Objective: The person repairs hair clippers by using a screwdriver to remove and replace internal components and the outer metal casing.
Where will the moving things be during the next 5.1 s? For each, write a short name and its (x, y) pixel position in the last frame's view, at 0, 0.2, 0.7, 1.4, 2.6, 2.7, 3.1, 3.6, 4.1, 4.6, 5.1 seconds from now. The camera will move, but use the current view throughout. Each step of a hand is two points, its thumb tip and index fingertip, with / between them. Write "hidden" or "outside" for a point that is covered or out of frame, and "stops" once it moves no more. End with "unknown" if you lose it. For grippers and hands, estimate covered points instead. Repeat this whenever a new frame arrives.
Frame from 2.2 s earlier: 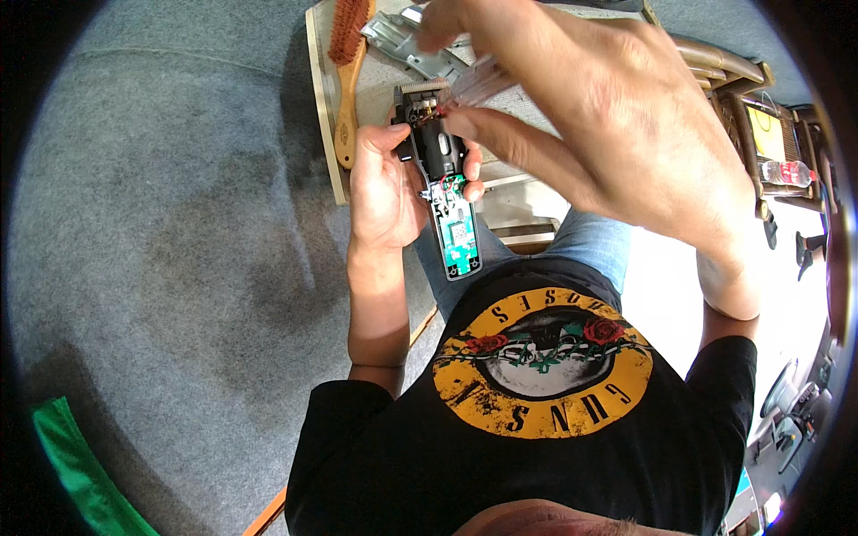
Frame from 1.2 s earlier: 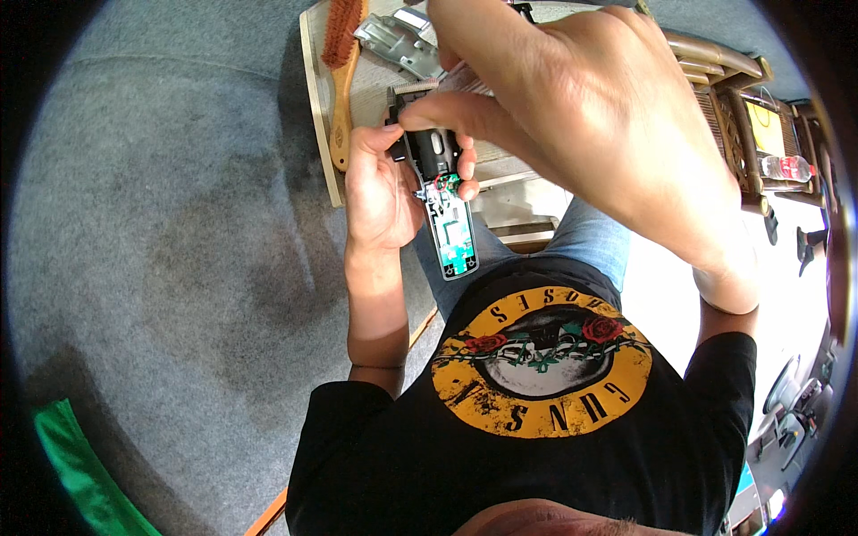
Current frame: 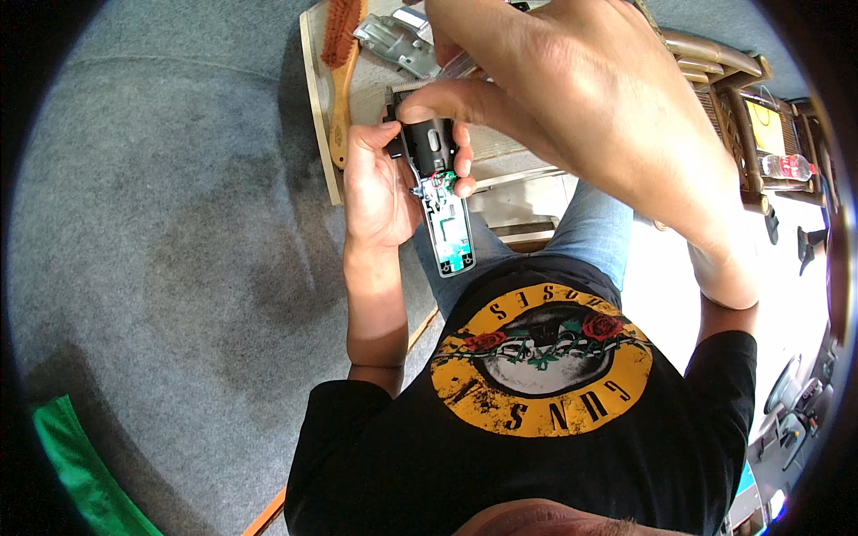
opened hair clipper with green circuit board: (436, 180) (437, 179) (437, 179) (413, 171) (414, 173) (417, 171) (414, 175) stops
clear-handled screwdriver with red collar: (450, 71) (452, 88) (456, 99) (510, 103) (495, 97) (496, 105) (491, 110) (485, 102) (488, 110) (481, 111) (486, 99)
left hand: (378, 120)/(434, 103) (385, 120)/(434, 94) (383, 121)/(432, 94) (354, 119)/(413, 70) (363, 114)/(419, 73) (363, 114)/(419, 72) (365, 117)/(418, 74) (358, 117)/(425, 77) (358, 118)/(430, 95) (360, 117)/(427, 86) (364, 116)/(432, 86)
right hand: (477, 102)/(472, 45) (471, 102)/(470, 48) (472, 110)/(481, 62) (527, 114)/(535, 86) (514, 116)/(535, 85) (505, 132)/(531, 91) (511, 129)/(547, 86) (516, 130)/(543, 88) (488, 140)/(524, 96) (470, 132)/(518, 89) (507, 126)/(545, 86)

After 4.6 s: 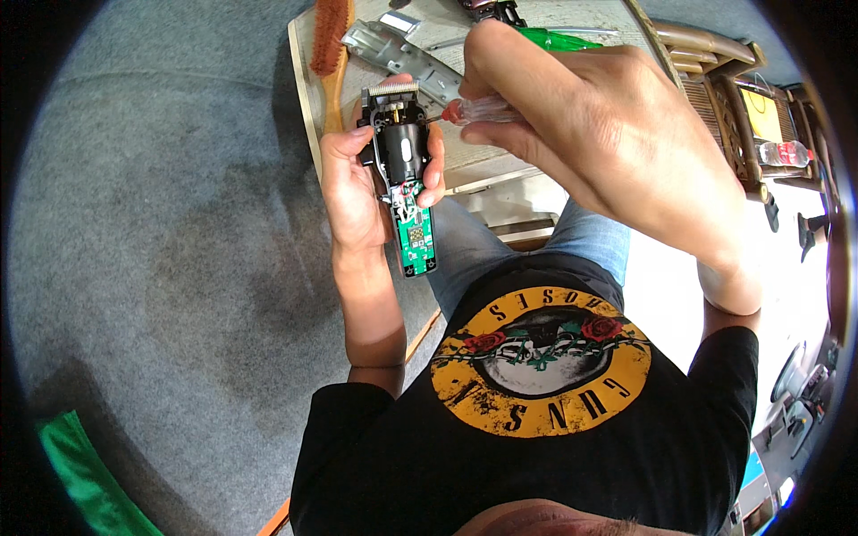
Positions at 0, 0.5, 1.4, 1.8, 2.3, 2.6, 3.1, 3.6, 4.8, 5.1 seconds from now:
opened hair clipper with green circuit board: (405, 180) (404, 181) (403, 181) (400, 182) (400, 181) (401, 180) (403, 180) (407, 181) (387, 160) (387, 160)
clear-handled screwdriver with red collar: (468, 111) (473, 99) (472, 105) (473, 94) (471, 101) (469, 108) (481, 105) (501, 114) (477, 135) (478, 134)
left hand: (351, 122)/(417, 88) (355, 121)/(422, 87) (351, 119)/(423, 104) (349, 118)/(428, 105) (351, 121)/(421, 105) (348, 119)/(418, 109) (355, 120)/(409, 81) (358, 121)/(410, 73) (320, 124)/(377, 60) (321, 124)/(377, 60)
right hand: (458, 134)/(505, 87) (496, 125)/(533, 83) (490, 132)/(523, 93) (506, 116)/(521, 76) (464, 128)/(501, 80) (470, 126)/(502, 85) (494, 129)/(524, 90) (501, 137)/(541, 112) (499, 153)/(515, 127) (499, 151)/(516, 126)

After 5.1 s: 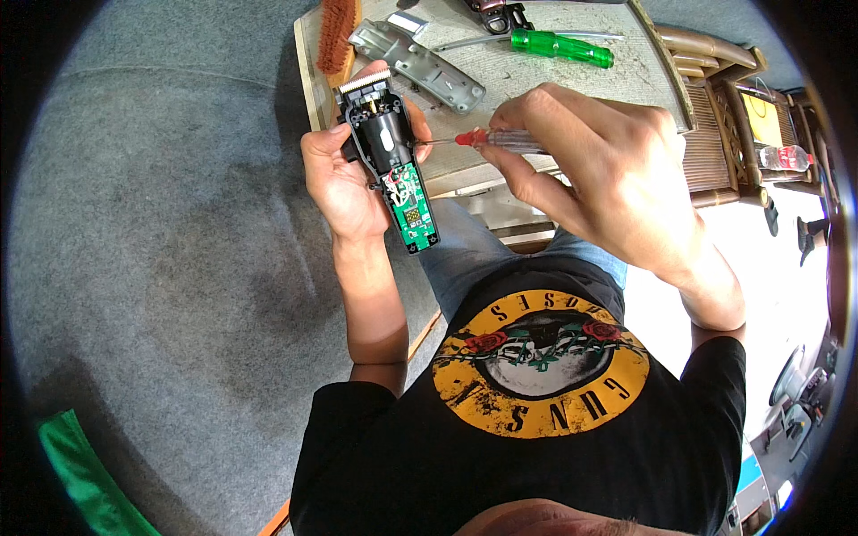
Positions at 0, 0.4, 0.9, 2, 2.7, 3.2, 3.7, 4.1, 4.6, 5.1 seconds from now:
opened hair clipper with green circuit board: (391, 162) (402, 162) (402, 162) (386, 152) (393, 136) (385, 141) (388, 154) (387, 161) (391, 149) (395, 131)
clear-handled screwdriver with red collar: (484, 138) (476, 142) (466, 146) (406, 107) (380, 99) (367, 98) (372, 98) (359, 100) (338, 82) (357, 96)
left hand: (326, 125)/(382, 62) (339, 127)/(378, 65) (342, 123)/(374, 65) (328, 108)/(382, 81) (339, 86)/(393, 77) (337, 90)/(391, 85) (332, 101)/(385, 93) (331, 101)/(386, 91) (340, 90)/(383, 85) (349, 81)/(394, 77)
right hand: (505, 155)/(522, 130) (501, 165)/(527, 145) (496, 154)/(517, 129) (410, 128)/(422, 56) (377, 117)/(377, 74) (363, 116)/(374, 70) (373, 116)/(363, 67) (366, 111)/(348, 74) (345, 106)/(351, 59) (345, 121)/(383, 58)

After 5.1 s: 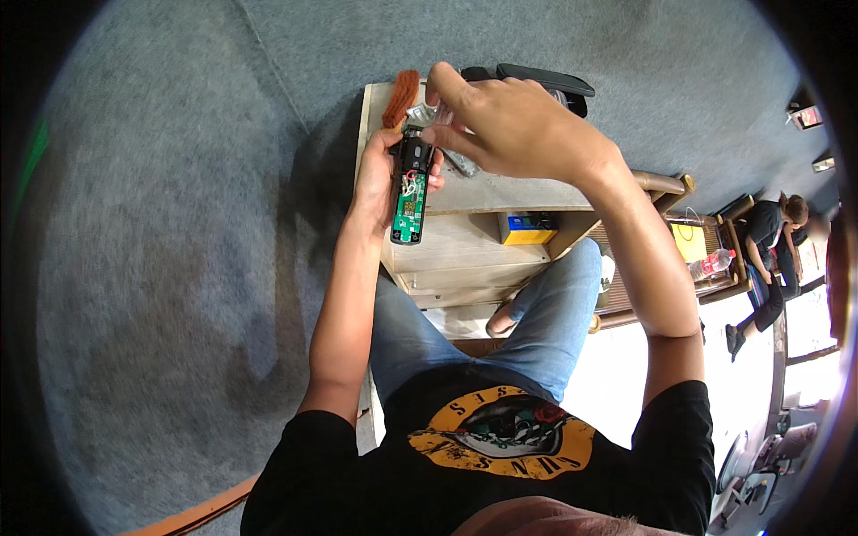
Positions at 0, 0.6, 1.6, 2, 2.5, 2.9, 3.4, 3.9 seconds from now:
opened hair clipper with green circuit board: (413, 180) (409, 184) (410, 194) (413, 192) (420, 196) (422, 202) (422, 189) (422, 192)
clear-handled screwdriver with red collar: (440, 118) (466, 122) (482, 172) (489, 156) (449, 210) (446, 211) (498, 180) (494, 189)
left hand: (400, 132)/(429, 142) (394, 135)/(429, 145) (392, 145)/(435, 141) (391, 144)/(431, 142) (395, 152)/(427, 134) (398, 157)/(424, 134) (436, 158)/(429, 131) (441, 166)/(430, 133)
right hand: (430, 126)/(459, 107) (459, 119)/(478, 113) (487, 171)/(472, 158) (481, 157)/(473, 143) (438, 193)/(432, 177) (444, 196)/(435, 180) (453, 167)/(455, 158) (452, 176)/(455, 160)

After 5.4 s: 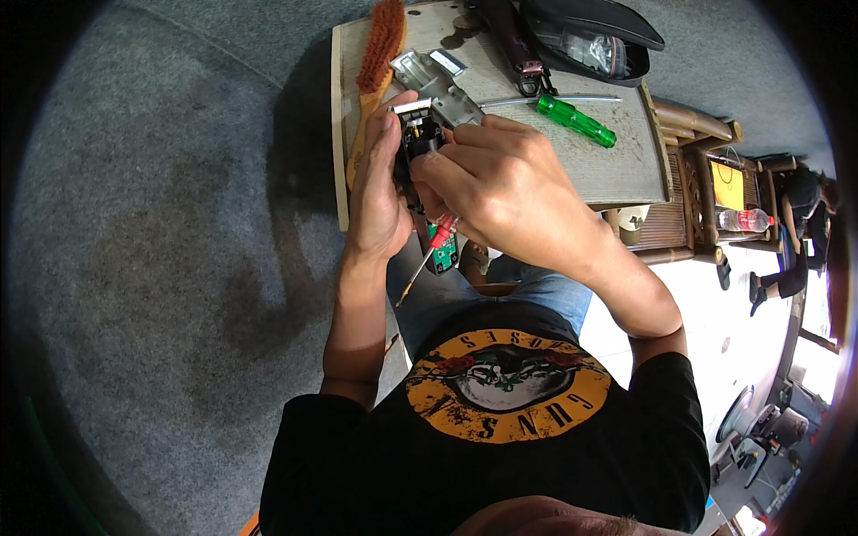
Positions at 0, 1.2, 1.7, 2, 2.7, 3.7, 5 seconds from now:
clear-handled screwdriver with red collar: (442, 233) (484, 131) (499, 190) (491, 195) stops
left hand: (384, 119)/(418, 99) (375, 113)/(422, 102) (366, 111)/(423, 101) (365, 112)/(429, 119) (368, 114)/(423, 105) (367, 114)/(421, 98) (366, 115)/(419, 96)
right hand: (442, 194)/(449, 183) (452, 145)/(449, 125) (524, 205)/(515, 184) (515, 208)/(509, 189) (510, 208)/(507, 191) (515, 213)/(513, 197) (523, 213)/(515, 195)

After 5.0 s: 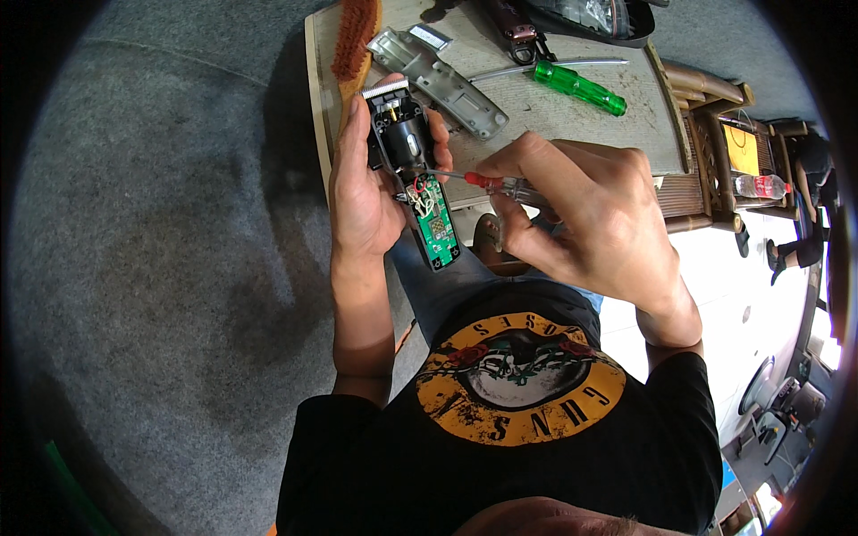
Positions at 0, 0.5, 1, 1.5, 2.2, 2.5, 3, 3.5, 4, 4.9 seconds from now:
clear-handled screwdriver with red collar: (492, 182) (532, 130) (453, 138) (481, 111) (482, 127) (477, 125) (476, 137) (504, 147) (501, 148) (511, 166)
left hand: (343, 105)/(401, 76) (343, 103)/(407, 79) (342, 100)/(403, 82) (412, 116)/(409, 71) (420, 131)/(411, 74) (419, 132)/(408, 75) (413, 136)/(400, 76) (405, 132)/(389, 76) (409, 132)/(387, 76) (426, 144)/(405, 73)
right hand: (526, 196)/(515, 177) (550, 148)/(545, 124) (447, 154)/(453, 130) (441, 120)/(439, 114) (449, 137)/(440, 123) (452, 137)/(449, 124) (458, 151)/(458, 130) (503, 160)/(507, 145) (502, 167)/(507, 146) (512, 174)/(534, 173)

